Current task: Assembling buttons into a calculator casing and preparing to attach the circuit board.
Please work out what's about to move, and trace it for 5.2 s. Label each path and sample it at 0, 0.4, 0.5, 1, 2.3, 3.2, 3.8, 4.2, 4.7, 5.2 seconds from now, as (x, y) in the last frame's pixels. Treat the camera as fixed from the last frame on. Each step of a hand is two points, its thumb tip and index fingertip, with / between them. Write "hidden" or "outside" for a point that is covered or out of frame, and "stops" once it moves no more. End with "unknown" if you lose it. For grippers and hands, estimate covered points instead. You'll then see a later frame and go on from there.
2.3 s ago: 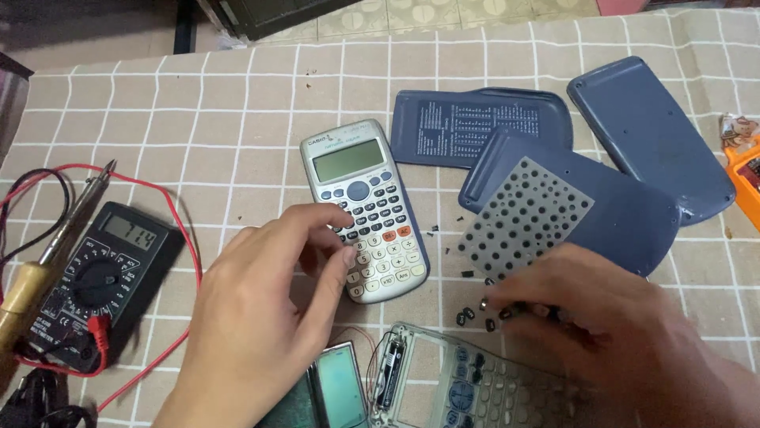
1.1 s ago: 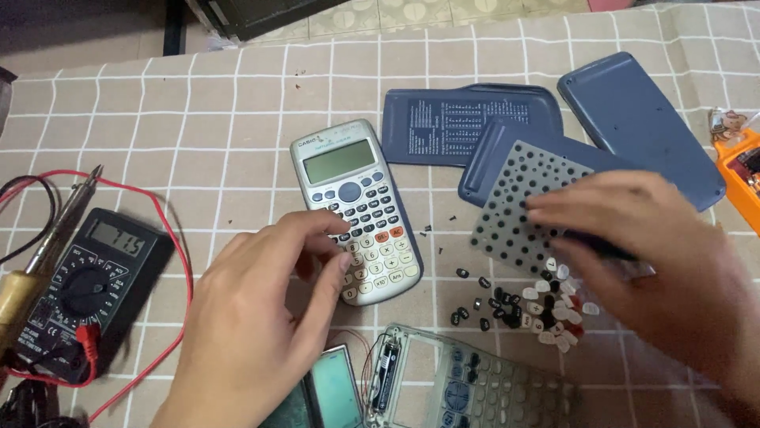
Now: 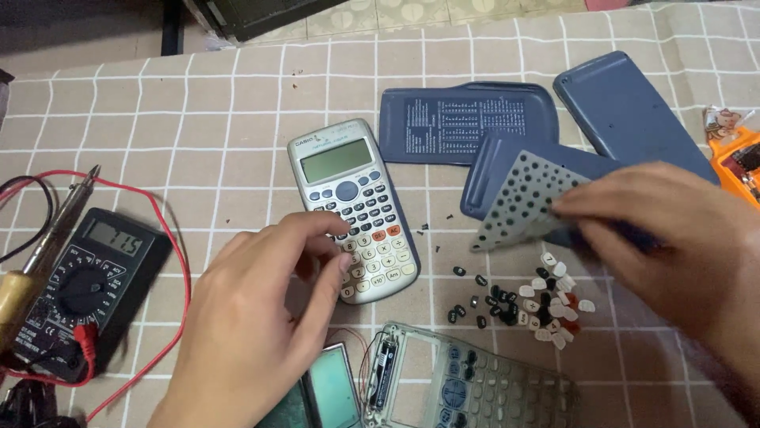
gray rubber keypad membrane with black dots: (530, 202) (516, 217) (516, 217) (563, 194) (580, 131) stops
left hand: (341, 264)/(340, 230) (342, 264)/(343, 233) (342, 264)/(344, 233) (343, 266)/(344, 237) (329, 256)/(328, 227) (316, 249)/(313, 224) (325, 252)/(325, 230) stops
right hand: (566, 223)/(549, 206) (556, 239)/(539, 209) (558, 236)/(536, 213) (605, 199)/(598, 179) (502, 325)/(500, 314) outside/(469, 398) outside (509, 426)/(490, 403) outside outside

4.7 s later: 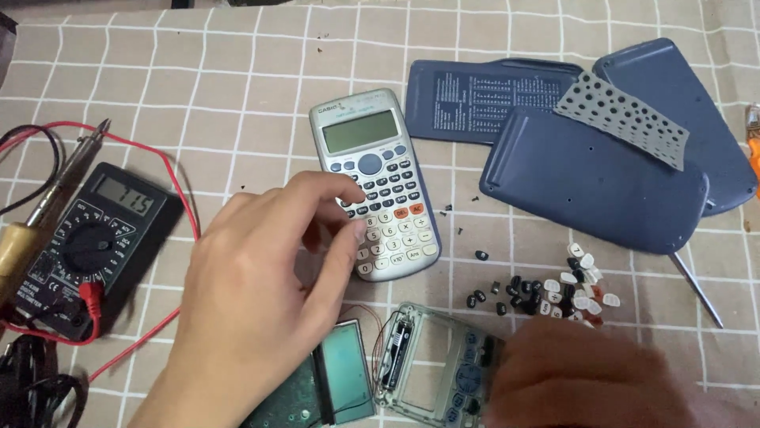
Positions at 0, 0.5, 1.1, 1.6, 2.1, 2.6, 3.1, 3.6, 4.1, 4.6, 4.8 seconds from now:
small black calculator button: (481, 254) (481, 254) (481, 254) (481, 254) (481, 254) (481, 254) (481, 254) (481, 254) (481, 254) (481, 271) (485, 272)
left hand: (356, 230)/(355, 204) (353, 231)/(355, 204) (357, 231)/(357, 204) (384, 249)/(387, 216) outside/(512, 358) (490, 403)/(496, 368) (461, 390)/(451, 386) (463, 392)/(452, 383) (467, 409)/(462, 387) (461, 395)/(460, 385) (468, 406)/(467, 389)
right hand: (498, 422)/(470, 417) outside outside outside outside (542, 285)/(525, 271) (500, 344)/(468, 307) (504, 333)/(471, 308) (516, 278)/(499, 279) (515, 313)/(479, 289) (508, 305)/(481, 284)

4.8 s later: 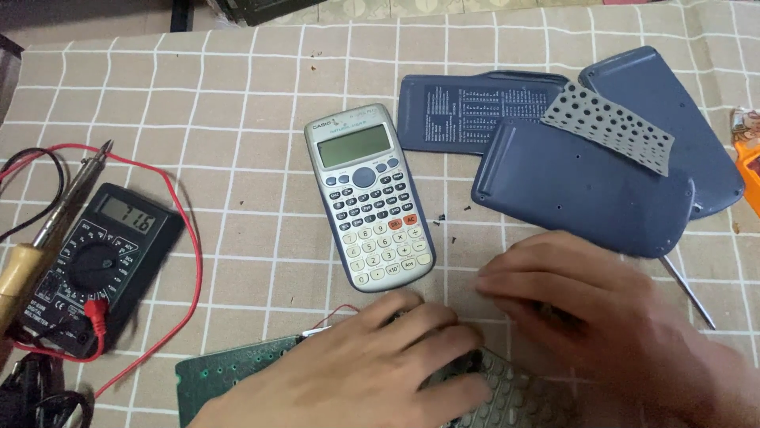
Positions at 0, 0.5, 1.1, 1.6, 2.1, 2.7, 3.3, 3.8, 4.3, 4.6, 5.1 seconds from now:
left hand: (461, 410)/(461, 392) (468, 415)/(472, 386) (463, 407)/(462, 383) (466, 395)/(461, 381) (466, 394)/(462, 381) (469, 401)/(470, 378) (471, 389)/(469, 379) (465, 389)/(469, 379) (469, 395)/(470, 379) stops
right hand: (499, 309)/(472, 289) (571, 246)/(570, 258) (542, 271)/(525, 257) (561, 278)/(540, 260) (558, 283)/(530, 261) (557, 297)/(526, 284) (547, 327)/(529, 304) (526, 347)/(498, 312) (531, 382)/(506, 309) (525, 361)/(501, 314) (523, 385)/(495, 309)

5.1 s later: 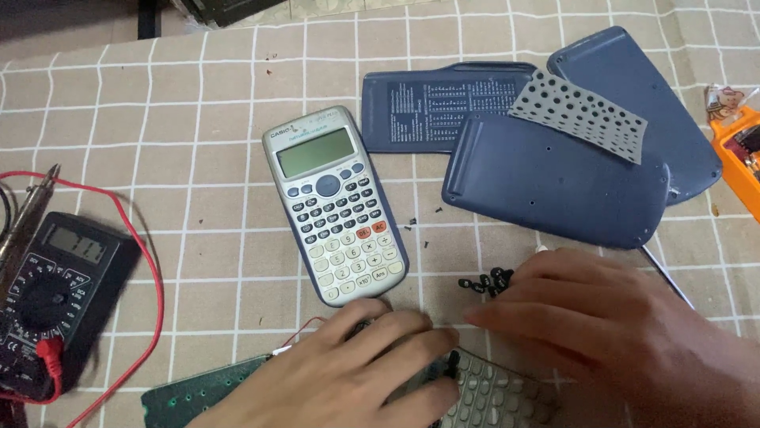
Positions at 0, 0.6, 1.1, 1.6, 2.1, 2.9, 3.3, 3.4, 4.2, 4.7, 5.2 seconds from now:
left hand: (445, 413)/(449, 393) (448, 419)/(445, 394) (446, 417)/(448, 395) (444, 415)/(441, 395) (443, 420)/(445, 396) (438, 404)/(442, 391) (440, 414)/(460, 379) outside/(453, 373) outside/(443, 382) outside/(446, 385) outside/(446, 389)
right hand: (503, 397)/(472, 318) (539, 284)/(509, 278) (569, 249)/(558, 227) (546, 285)/(515, 262) (520, 333)/(495, 309) (495, 389)/(463, 333) (495, 366)/(482, 355) (494, 368)/(483, 359) (494, 417)/(463, 393) (491, 359)/(473, 333) (530, 280)/(520, 251)

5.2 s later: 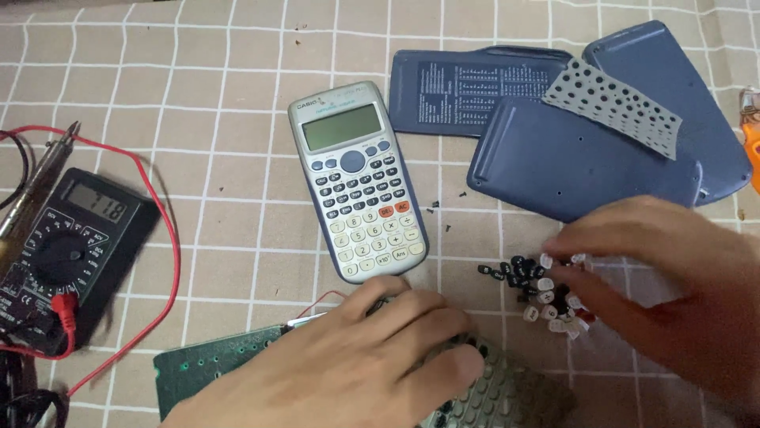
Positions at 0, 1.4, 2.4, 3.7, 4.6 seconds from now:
left hand: (461, 423)/(465, 371) (465, 427)/(480, 370) (465, 403)/(476, 363) (454, 400)/(467, 355) (453, 407)/(465, 358)
right hand: (554, 269)/(547, 239) (583, 245)/(595, 253) (546, 281)/(519, 266) (527, 332)/(527, 316) (513, 359)/(501, 341)

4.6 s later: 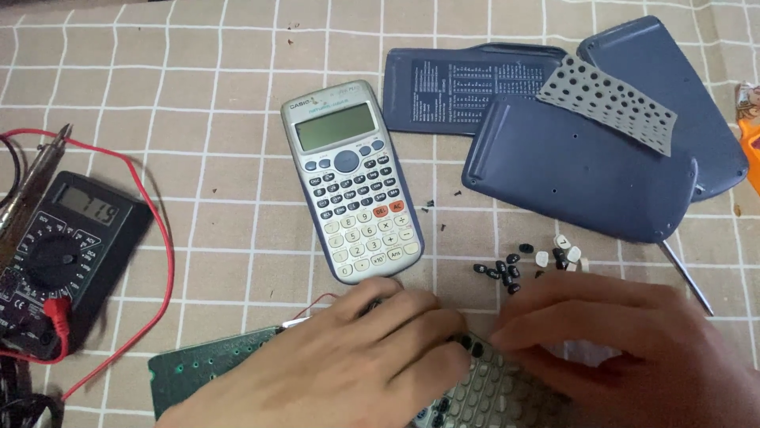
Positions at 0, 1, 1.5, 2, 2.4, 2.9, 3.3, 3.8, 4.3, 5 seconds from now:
small black calculator button: hidden hidden (472, 322) (479, 340) (476, 344) stops
left hand: (449, 408)/(461, 359) (437, 421)/(448, 351) (437, 416)/(446, 348) (433, 406)/(445, 350) (431, 419)/(447, 346) (420, 426)/(447, 352) (441, 422)/(448, 358) (458, 423)/(447, 360) (464, 412)/(448, 356) (453, 381)/(450, 351)
right hand: (510, 359)/(497, 341) (511, 411)/(478, 366) (496, 360)/(477, 320) (506, 361)/(486, 332) (496, 405)/(461, 354) (558, 271)/(551, 258) (513, 305)/(495, 284) (506, 313)/(486, 286) (554, 262)/(533, 237) (555, 270)/(528, 255)

